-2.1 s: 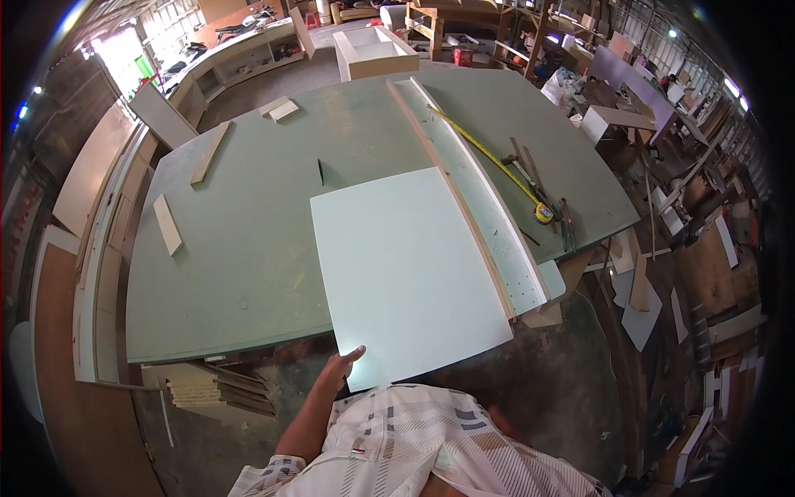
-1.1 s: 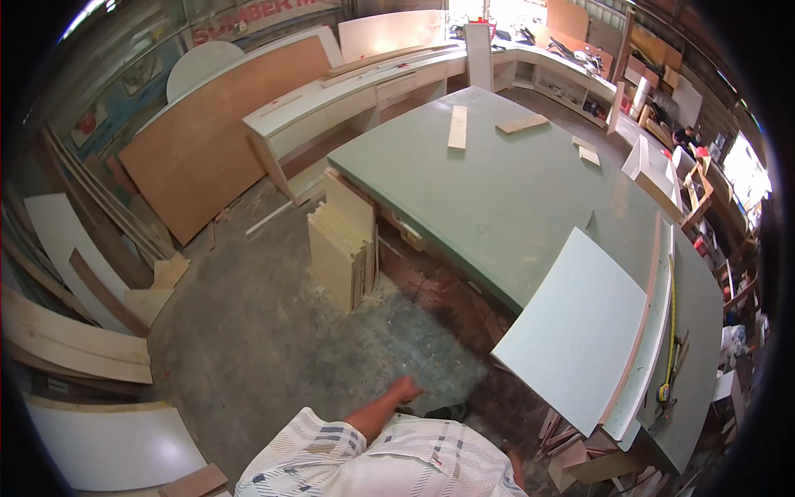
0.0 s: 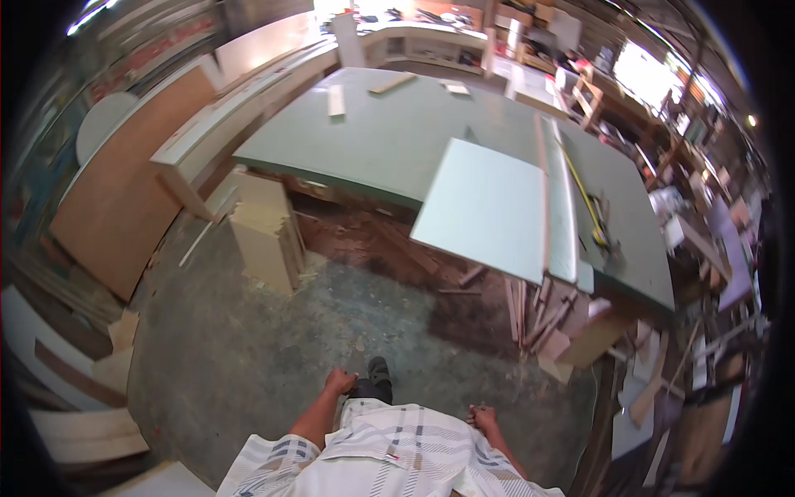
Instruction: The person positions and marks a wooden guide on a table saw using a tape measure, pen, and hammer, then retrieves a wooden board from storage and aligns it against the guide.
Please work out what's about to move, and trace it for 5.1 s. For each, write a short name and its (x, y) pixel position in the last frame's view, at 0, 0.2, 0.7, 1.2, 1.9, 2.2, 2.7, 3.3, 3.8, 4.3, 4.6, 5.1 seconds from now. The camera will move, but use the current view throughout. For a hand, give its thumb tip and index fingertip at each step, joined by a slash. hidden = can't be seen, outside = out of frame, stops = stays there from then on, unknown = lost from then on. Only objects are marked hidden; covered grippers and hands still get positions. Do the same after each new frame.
left hand: (357, 372)/(348, 376) (361, 401)/(350, 405) (331, 427)/(320, 427) (306, 411)/(297, 414) (292, 343)/(290, 351) (314, 268)/(316, 277) (319, 188)/(327, 208) (321, 174)/(326, 190) (324, 178)/(332, 191) (322, 177)/(329, 190) stops
right hand: (471, 404)/(469, 408) (474, 461)/(479, 463) (459, 445)/(459, 448) (442, 412)/(445, 416) (433, 410)/(436, 413) (440, 387)/(445, 387) (462, 328)/(457, 332) (410, 350)/(410, 356) (419, 347)/(421, 355) (412, 346)/(418, 351) (419, 346)/(420, 353) (421, 315)/(424, 317)

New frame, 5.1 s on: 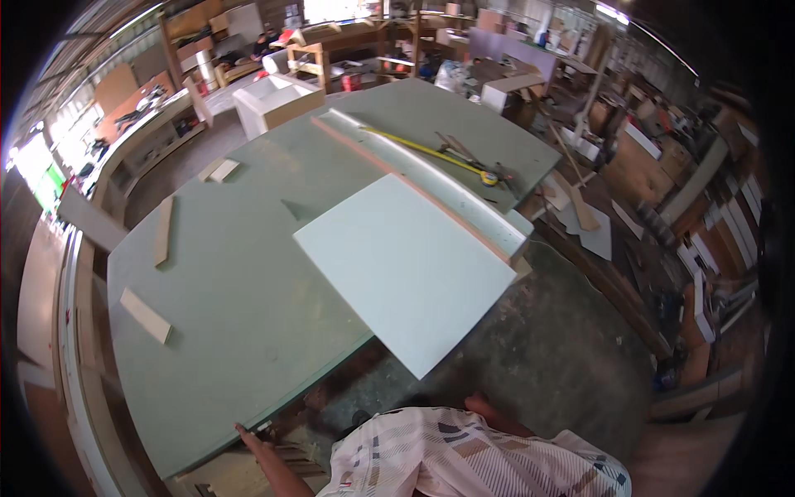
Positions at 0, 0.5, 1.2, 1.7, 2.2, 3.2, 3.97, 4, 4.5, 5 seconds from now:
left hand: (231, 421)/(251, 418) (244, 402)/(258, 399) (233, 416)/(251, 412) (231, 421)/(247, 419) (230, 414)/(247, 413) (229, 421)/(244, 418) (248, 411)/(253, 421) (252, 407)/(254, 417) (361, 314)/(356, 326) (363, 305)/(361, 319)
right hand: (467, 397)/(463, 392) (463, 402)/(466, 406) (467, 404)/(467, 404) (473, 401)/(472, 396) (471, 399)/(473, 394) (465, 401)/(467, 402) (476, 365)/(476, 368) (476, 358)/(475, 363) (444, 344)/(437, 357) (444, 339)/(435, 358)

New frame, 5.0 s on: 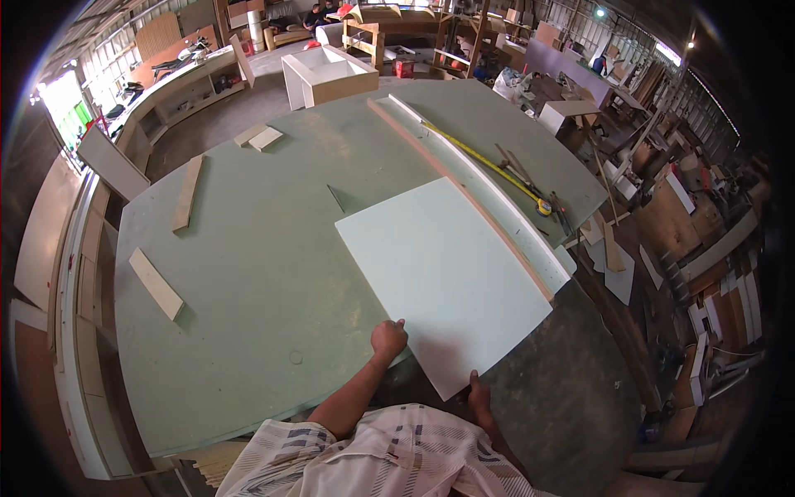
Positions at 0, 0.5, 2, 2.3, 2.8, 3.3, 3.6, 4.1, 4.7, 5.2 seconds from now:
white laminated board: (442, 281) (439, 273) (423, 251) (428, 252) (425, 250) (410, 232) (398, 220) (382, 198) (367, 177) (358, 166)
left hand: (402, 318)/(396, 331) (398, 309)/(392, 323) (379, 280)/(372, 293) (401, 325)/(389, 317) (418, 362)/(394, 333) (407, 340)/(383, 312) (395, 321)/(371, 294) (373, 286)/(354, 262) (351, 251)/(336, 231) (342, 235)/(332, 223)
right hand: (476, 368)/(461, 384) (470, 360)/(457, 374) (449, 332)/(440, 349) (464, 325)/(466, 325) (441, 298)/(442, 286) unknown

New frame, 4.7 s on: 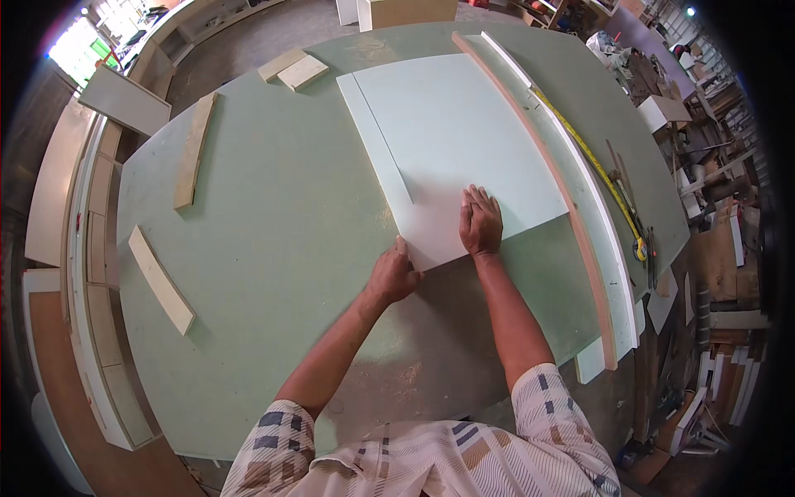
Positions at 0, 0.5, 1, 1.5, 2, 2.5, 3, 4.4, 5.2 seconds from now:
white laminated board: (450, 152) (440, 134) (434, 118) (432, 112) (432, 98) (431, 86) (422, 69) (611, 255) (653, 325)
narrow white offcut strip: hidden hidden hidden (367, 127) (371, 122) (351, 111) (334, 95) (238, 220) (238, 220)
left hand: (419, 271)/(400, 235) (409, 245)/(396, 223) (401, 225)/(385, 203) (398, 217)/(381, 199) (394, 213)/(380, 198) (358, 195)/(341, 178) (347, 170)/(324, 167) (415, 390)/(410, 385) (580, 347)/(573, 354)

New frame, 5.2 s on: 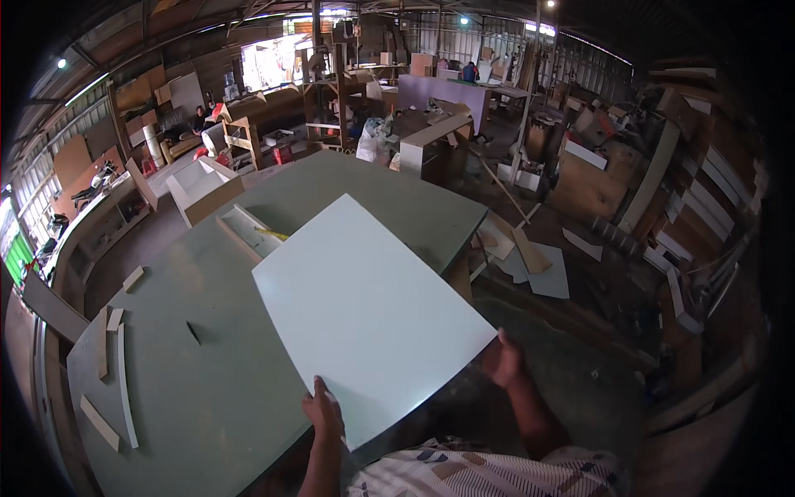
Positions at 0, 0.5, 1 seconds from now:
white laminated board: (366, 317) (453, 246) (460, 226)
left hand: (315, 376)/(325, 385) (421, 270)/(417, 287) (413, 325)/(416, 335)
right hand: (487, 338)/(469, 331) (486, 282)/(479, 277) (490, 258)/(482, 258)

